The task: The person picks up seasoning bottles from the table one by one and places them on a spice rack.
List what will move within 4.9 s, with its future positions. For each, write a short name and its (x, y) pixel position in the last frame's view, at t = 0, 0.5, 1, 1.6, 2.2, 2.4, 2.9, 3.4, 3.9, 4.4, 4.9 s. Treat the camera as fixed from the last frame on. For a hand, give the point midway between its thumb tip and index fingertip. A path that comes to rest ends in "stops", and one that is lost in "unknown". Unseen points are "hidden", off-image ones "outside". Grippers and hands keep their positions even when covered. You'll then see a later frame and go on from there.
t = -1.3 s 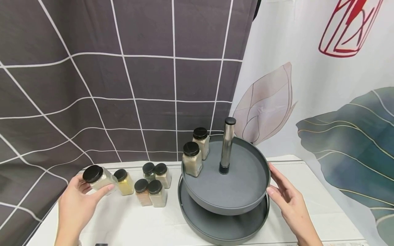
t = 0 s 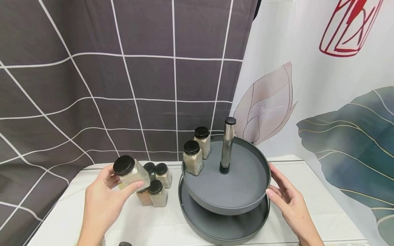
white spice jar with black lid: (131, 172) (149, 170) (163, 169) (181, 169) (193, 171) (195, 171) (199, 173) (201, 174) (202, 173) (200, 173) (198, 174)
left hand: (136, 175) (153, 171) (168, 170) (186, 170) (197, 172) (199, 172) (203, 176) stops

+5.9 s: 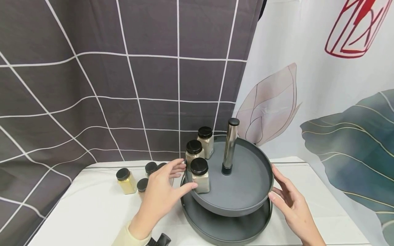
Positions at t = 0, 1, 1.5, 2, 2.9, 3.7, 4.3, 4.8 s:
left hand: (193, 174) (141, 170) (126, 172) (118, 173) (121, 178) (124, 181) stops

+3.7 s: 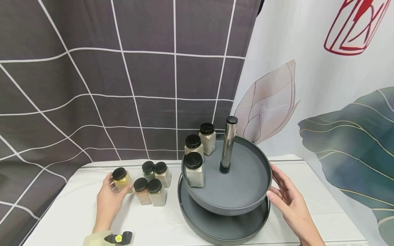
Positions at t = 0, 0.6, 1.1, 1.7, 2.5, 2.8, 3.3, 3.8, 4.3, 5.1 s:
yellow spice jar with black lid: (122, 180) (122, 179) (122, 180) (120, 179) (114, 173) (114, 171) (117, 170) (125, 171) (139, 174) (155, 178)
left hand: (120, 180) (123, 182) (123, 182) (120, 182) (118, 173) (118, 172) (121, 170) (130, 172) (145, 177) (163, 180)

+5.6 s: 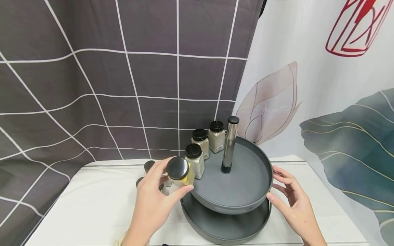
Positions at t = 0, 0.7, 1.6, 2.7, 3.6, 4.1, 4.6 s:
yellow spice jar with black lid: (181, 173) (200, 174) (203, 176) (206, 179) (203, 180) stops
left hand: (187, 173) (207, 174) (211, 177) (212, 182) (200, 180) (166, 171) (148, 170)

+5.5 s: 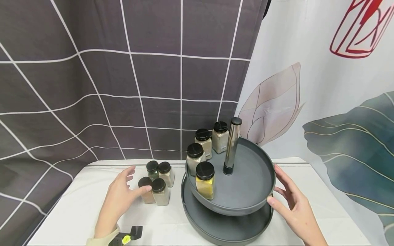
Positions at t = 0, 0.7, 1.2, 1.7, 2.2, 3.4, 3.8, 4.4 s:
orange-brown spice jar with black lid: (147, 190) (147, 190) (147, 190) (146, 190) (146, 190) (145, 189) (142, 186) (137, 179)
left hand: (144, 177) (146, 181) (148, 186) (150, 190) (151, 193) (151, 194) (148, 189) (144, 182)

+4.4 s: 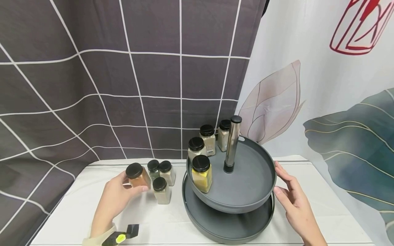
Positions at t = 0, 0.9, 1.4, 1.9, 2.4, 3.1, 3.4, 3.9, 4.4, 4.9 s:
orange-brown spice jar with black lid: (139, 177) (141, 175) (150, 176) (160, 178) (176, 180) (202, 178) (209, 177) (218, 177) (222, 178) (223, 179)
left hand: (145, 181) (149, 180) (159, 181) (168, 182) (184, 184) (209, 182) (215, 181) (222, 180) (225, 181) (224, 182)

